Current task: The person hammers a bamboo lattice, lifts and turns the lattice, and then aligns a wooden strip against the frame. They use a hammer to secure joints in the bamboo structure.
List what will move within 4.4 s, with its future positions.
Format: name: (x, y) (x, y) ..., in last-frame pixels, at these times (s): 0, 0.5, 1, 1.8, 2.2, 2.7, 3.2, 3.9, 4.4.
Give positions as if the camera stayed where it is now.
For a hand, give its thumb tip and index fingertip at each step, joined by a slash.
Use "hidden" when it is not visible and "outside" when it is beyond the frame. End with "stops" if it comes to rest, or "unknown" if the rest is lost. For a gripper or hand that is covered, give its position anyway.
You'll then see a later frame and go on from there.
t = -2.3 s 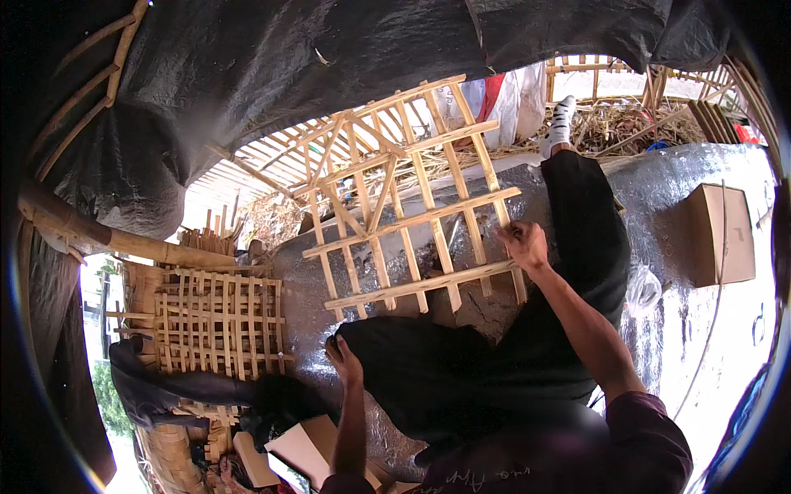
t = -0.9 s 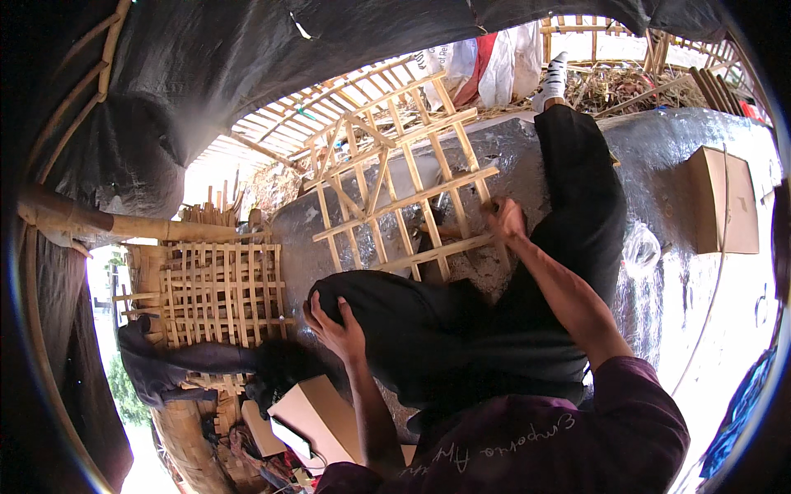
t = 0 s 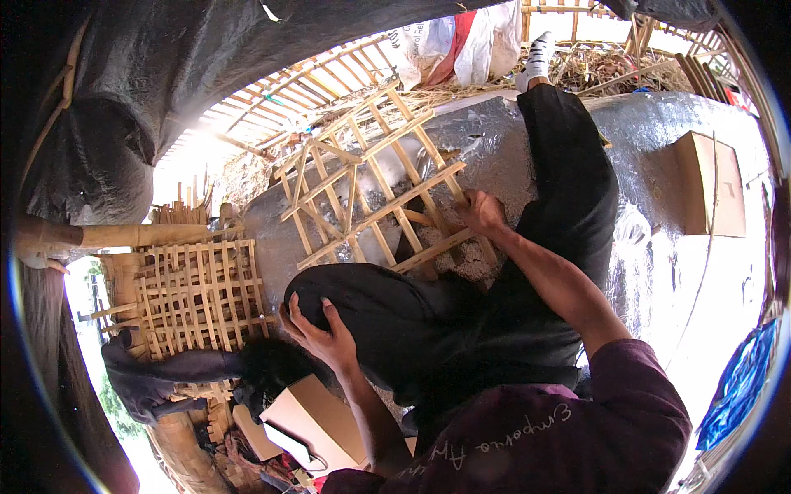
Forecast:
bamboo lattice with diamond brace: (371, 191) (364, 193) (365, 200) (343, 208) (341, 206) (350, 208) (344, 215) stops
wooden-handled hammer: (426, 220) (426, 220) (426, 220) (426, 220) (426, 220) (426, 220) (462, 229) (495, 167) (490, 181)
left hand: (322, 302)/(294, 294) (328, 309)/(297, 302) (328, 306)/(298, 298) (328, 309)/(297, 301) (305, 323)/(308, 311) (341, 327)/(346, 317) (340, 328)/(347, 319) (345, 334)/(353, 325) (346, 329)/(354, 321)
right hand: (457, 207)/(464, 201) (455, 215)/(463, 206) (444, 223)/(461, 218) (426, 234)/(436, 231) (428, 232)/(436, 223) (441, 218)/(444, 207) (439, 224)/(444, 213) (485, 169)/(487, 169) (488, 182)/(495, 177)

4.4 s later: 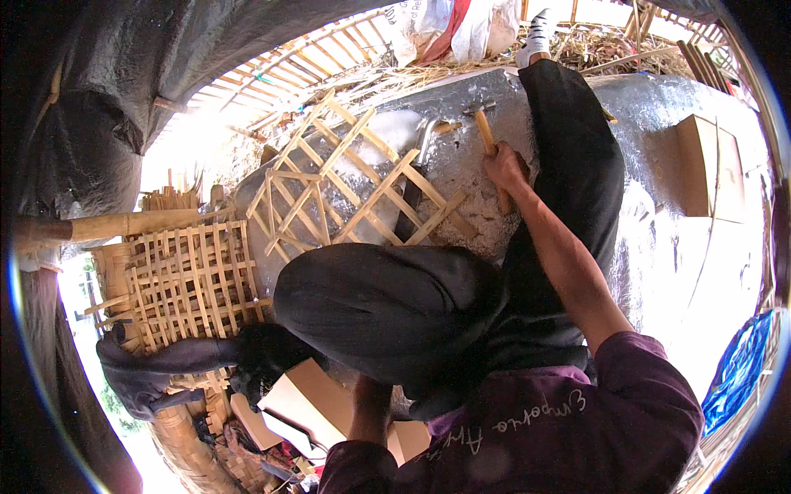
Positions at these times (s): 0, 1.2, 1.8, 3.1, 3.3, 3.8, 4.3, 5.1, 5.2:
short bamboo piece: hidden hidden hidden hidden hidden hidden (651, 209) (568, 117) (462, 127)
left hand: (342, 312)/(350, 303) (335, 227)/(324, 226) (335, 217)/(319, 215) (337, 262)/(309, 266) (339, 271)/(310, 276) (306, 243)/(305, 242) (305, 231)/(303, 231) (401, 211)/(392, 201) (417, 213)/(411, 202)
right hand: (486, 156)/(493, 151) (491, 160)/(502, 145) (488, 159)/(495, 146) (491, 160)/(498, 148) (488, 163)/(493, 148) (523, 156)/(536, 134) (655, 237)/(660, 222) (577, 138)/(569, 127) (477, 138)/(466, 127)

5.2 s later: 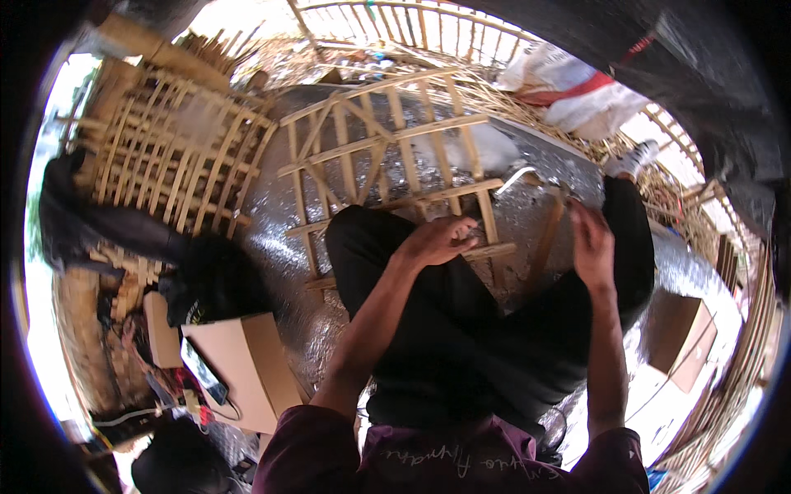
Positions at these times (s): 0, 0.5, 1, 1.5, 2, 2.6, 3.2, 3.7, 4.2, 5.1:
short bamboo piece: (572, 203) (352, 186) (349, 188) (352, 186) (345, 181) stops
left hand: (472, 238)/(470, 223) (487, 232)/(486, 226) (486, 238)/(488, 219) (490, 235)/(490, 226) (493, 241)/(490, 228) (489, 246)/(487, 234) (493, 250)/(488, 242) (482, 239)/(480, 229) (396, 192)/(392, 178) (343, 209)/(337, 190)
right hand: (576, 219)/(573, 204) (365, 191)/(360, 182) (363, 199)/(364, 186) (365, 200)/(368, 187) (404, 161)/(403, 151) (396, 183)/(391, 168) (404, 180)/(400, 170) (434, 199)/(430, 185) (613, 297)/(638, 279) (628, 268)/(645, 254)

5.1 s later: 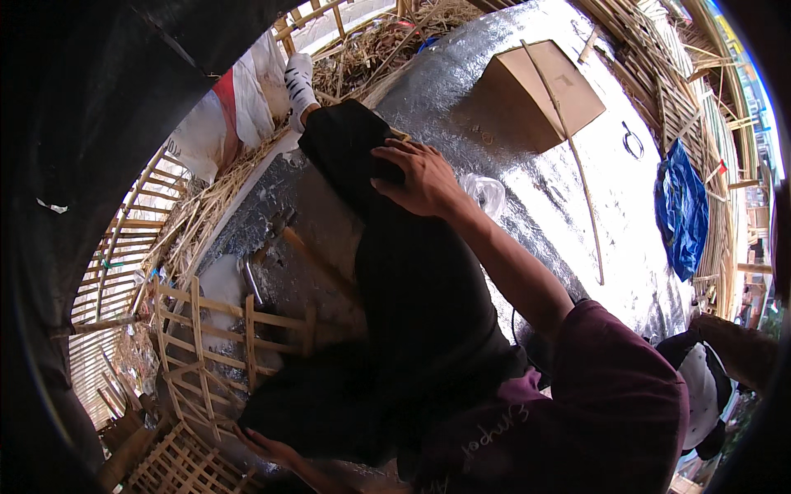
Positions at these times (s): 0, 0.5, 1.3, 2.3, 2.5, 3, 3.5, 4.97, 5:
long bamboo strip: (576, 154) (581, 149) (433, 83) (222, 395) (214, 366) (216, 362) (213, 356) (203, 340) (203, 341)
left hand: (246, 431)/(234, 424) (278, 442)/(261, 439) (300, 425)/(282, 425) (248, 441)/(252, 446) (231, 423)/(232, 423) (245, 417)/(244, 415) (245, 412)/(245, 411) (250, 400)/(238, 387) (250, 399)/(239, 388)
right hand: (378, 186)/(377, 148) (548, 176)/(576, 153) (449, 124)/(442, 136) (243, 352)/(250, 351) (234, 332)/(241, 330) (238, 314)/(242, 313) (235, 302)/(241, 300) (226, 307)/(232, 302) (227, 307)/(233, 303)

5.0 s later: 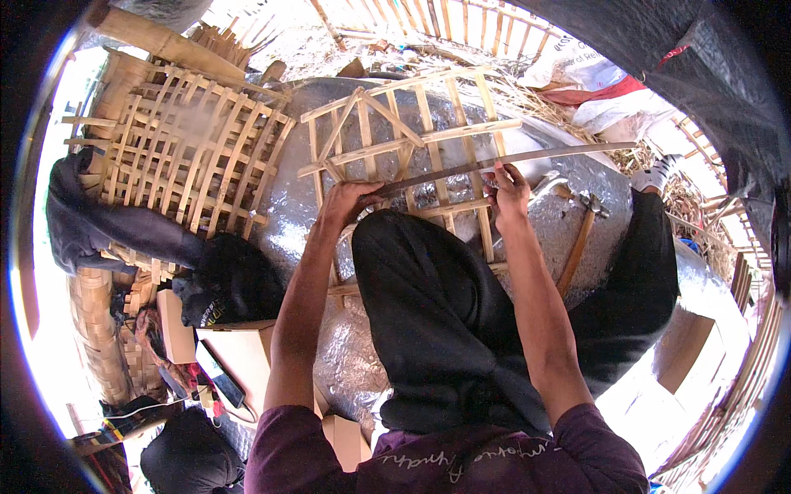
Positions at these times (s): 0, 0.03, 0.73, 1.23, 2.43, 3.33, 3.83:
long bamboo strip: (504, 159) (504, 160) (499, 168) (481, 174) (483, 176) stops
left hand: (370, 201)/(380, 183) (373, 201)/(381, 184) (382, 211)/(385, 185) (385, 213)/(385, 181) (348, 198)/(351, 198) stops
right hand: (496, 162)/(494, 164) (495, 163)/(494, 165) (496, 171)/(495, 178) (421, 211)/(403, 187) (421, 208)/(401, 188) (431, 198)/(409, 183) (411, 200)/(405, 180)

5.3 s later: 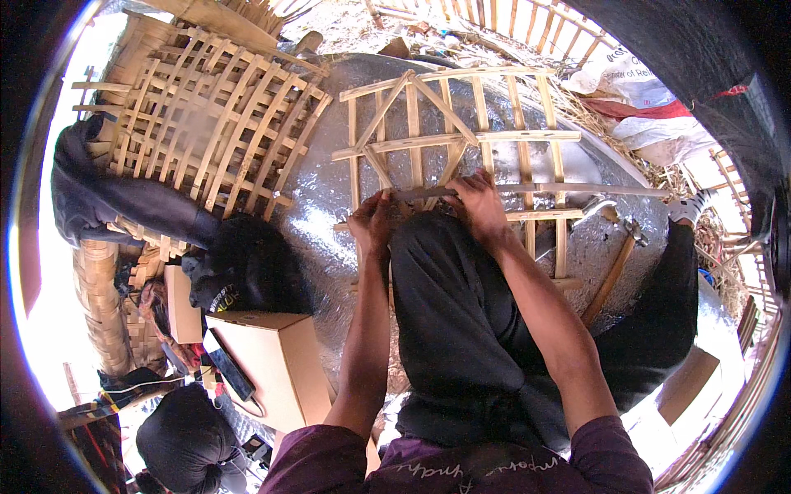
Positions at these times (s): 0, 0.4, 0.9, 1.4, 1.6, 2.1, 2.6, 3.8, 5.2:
long bamboo strip: (531, 188) (529, 178) (530, 179) (529, 179) (529, 178) (532, 177) (536, 174) (535, 174) (507, 156)
left hand: (386, 193)/(385, 193) (388, 188)/(386, 188) (386, 187)/(384, 186) (386, 185)/(385, 186) (386, 185)/(383, 185) (389, 183)/(385, 184) (383, 185)/(375, 179) (380, 184)/(380, 183) (415, 217)/(409, 191)
right hand: (448, 196)/(450, 185) (450, 193)/(450, 180) (449, 189)/(451, 177) (446, 191)/(448, 176) (444, 190)/(448, 176) (450, 193)/(449, 177) (457, 201)/(446, 176) (457, 204)/(446, 175) (445, 163)/(426, 154)

